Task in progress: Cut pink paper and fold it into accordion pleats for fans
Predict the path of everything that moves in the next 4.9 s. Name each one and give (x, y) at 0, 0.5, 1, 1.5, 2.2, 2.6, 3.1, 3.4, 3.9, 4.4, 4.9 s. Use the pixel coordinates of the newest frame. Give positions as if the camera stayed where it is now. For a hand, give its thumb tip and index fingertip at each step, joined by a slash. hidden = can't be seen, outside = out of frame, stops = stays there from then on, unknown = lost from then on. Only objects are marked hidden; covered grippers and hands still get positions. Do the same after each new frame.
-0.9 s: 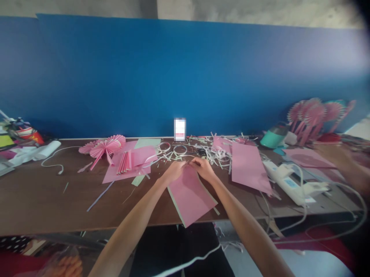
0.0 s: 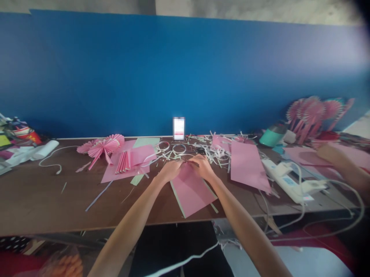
pink paper sheet with pale green edges: (192, 189) (186, 193) (185, 195) (187, 193) (190, 187) (186, 183) (190, 181) (191, 177) (190, 178) (188, 187) (181, 184)
left hand: (184, 165)/(186, 164) (184, 166)/(187, 167) (184, 166)/(182, 171) (182, 165)/(183, 169) (180, 164)/(185, 164) (177, 160)/(181, 160) (177, 159)/(178, 159) (176, 158)/(176, 162) (170, 153)/(176, 152) (183, 162)/(186, 162) (180, 164)/(185, 161)
right hand: (190, 163)/(188, 163) (189, 166)/(187, 167) (190, 166)/(186, 168) (190, 166)/(187, 167) (193, 163)/(191, 166) (196, 160)/(193, 161) (200, 156)/(198, 158) (202, 154)/(200, 155) (201, 157)/(198, 155) (193, 161)/(188, 160) (191, 161)/(187, 156)

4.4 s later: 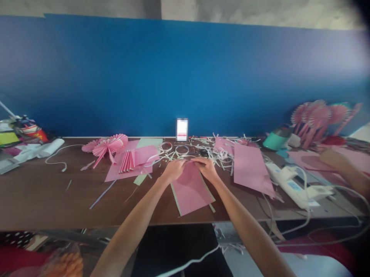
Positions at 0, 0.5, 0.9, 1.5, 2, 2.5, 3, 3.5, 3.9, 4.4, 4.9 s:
pink paper sheet with pale green edges: (191, 189) (184, 185) (182, 184) (181, 186) (181, 187) (183, 186) (181, 187) (183, 187) (191, 181) (188, 187) (194, 190)
left hand: (186, 163)/(189, 163) (183, 165)/(188, 162) (188, 164)/(190, 163) (187, 164)/(189, 164) (189, 164)/(189, 165) (187, 164)/(188, 166) (187, 164)/(186, 166) (186, 166)/(184, 167) (178, 159)/(178, 162) (184, 166)/(183, 167) (187, 168)/(186, 168)

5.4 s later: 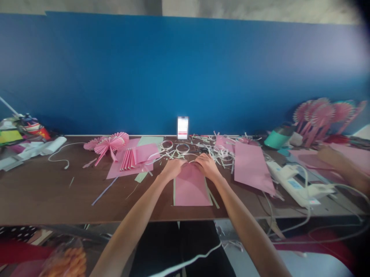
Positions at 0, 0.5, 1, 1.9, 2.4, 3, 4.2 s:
pink paper sheet with pale green edges: (191, 185) (194, 182) (199, 178) (193, 184) (193, 187) (196, 186) (192, 191)
left hand: (184, 165)/(187, 166) (179, 167)/(189, 162) (183, 160)/(184, 159) (186, 162)/(188, 161) (190, 164)/(187, 165) (191, 164)/(189, 165) (191, 165)/(191, 167)
right hand: (194, 164)/(195, 165) (200, 160)/(200, 162) (206, 154)/(208, 159) (197, 159)/(196, 153) (196, 161)/(193, 158) (196, 160)/(196, 161) (195, 162)/(194, 164)

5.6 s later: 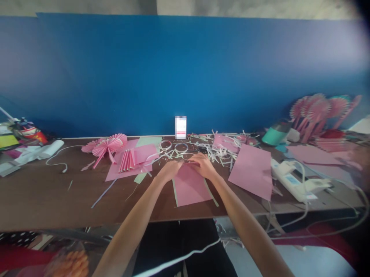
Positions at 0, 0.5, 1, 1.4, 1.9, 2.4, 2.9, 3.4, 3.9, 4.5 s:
pink paper sheet with pale green edges: (191, 185) (191, 181) (191, 180) (187, 175) (188, 181) (181, 179) (182, 179) (183, 179) (182, 181) (181, 183)
left hand: (181, 165)/(182, 166) (180, 164)/(184, 164) (180, 163)/(182, 162) (175, 158)/(179, 158) (183, 164)/(186, 157) (178, 165)/(186, 158) (182, 165)/(187, 160) (185, 164)/(188, 161) (185, 163)/(186, 163) (186, 164)/(187, 166)
right hand: (191, 164)/(190, 161) (193, 162)/(192, 161) (193, 163)/(190, 163) (199, 157)/(196, 157) (195, 160)/(191, 159) (196, 161)/(191, 159) (198, 160)/(191, 158) (194, 160)/(190, 160) (192, 162)/(188, 160) (191, 164)/(189, 166)

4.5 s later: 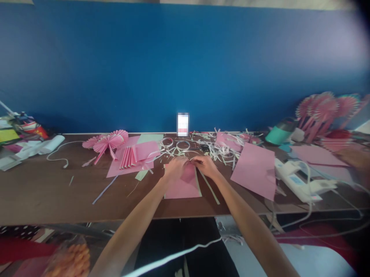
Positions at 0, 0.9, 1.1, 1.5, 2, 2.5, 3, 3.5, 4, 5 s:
pink paper sheet with pale green edges: (183, 181) (190, 178) (191, 179) (190, 179) (189, 179) (192, 179) (192, 177) (190, 175) (187, 171) (188, 180)
left hand: (188, 161)/(189, 164) (184, 161)/(183, 166) (184, 161)/(182, 165) (186, 163)/(187, 163) (183, 162)/(183, 165) (184, 162)/(184, 165) (183, 161)/(182, 164) (176, 160)/(178, 162) (177, 159)/(185, 153) (186, 162)/(186, 160)
right hand: (193, 162)/(191, 164) (195, 160)/(193, 161) (195, 160)/(192, 160) (194, 161)/(193, 163) (193, 162)/(191, 163) (192, 162)/(189, 163) (193, 162)/(189, 162) (198, 158)/(195, 158) (199, 156)/(196, 155) (193, 159)/(191, 157)

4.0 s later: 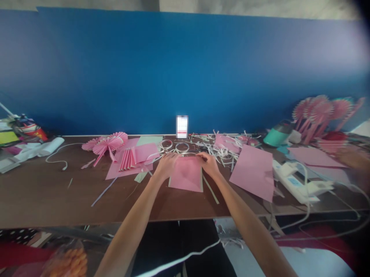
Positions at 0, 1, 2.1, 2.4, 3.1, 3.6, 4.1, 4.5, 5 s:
pink paper sheet with pale green edges: (186, 173) (187, 182) (189, 184) (190, 186) (188, 185) (188, 185) (190, 181) (191, 181) (194, 174)
left hand: (176, 161)/(183, 155) (185, 164)/(185, 162) (187, 163)/(186, 167) (188, 164)/(187, 169) (188, 164)/(186, 170) (187, 166)/(184, 171) (186, 165)/(183, 168) (187, 166)/(184, 168) (181, 162)/(186, 164)
right hand: (198, 157)/(195, 157) (192, 161)/(189, 159) (192, 161)/(189, 160) (192, 160)/(190, 162) (193, 160)/(191, 163) (191, 164)/(189, 162) (194, 162)/(192, 160) (195, 161)/(193, 161) (200, 156)/(198, 152)

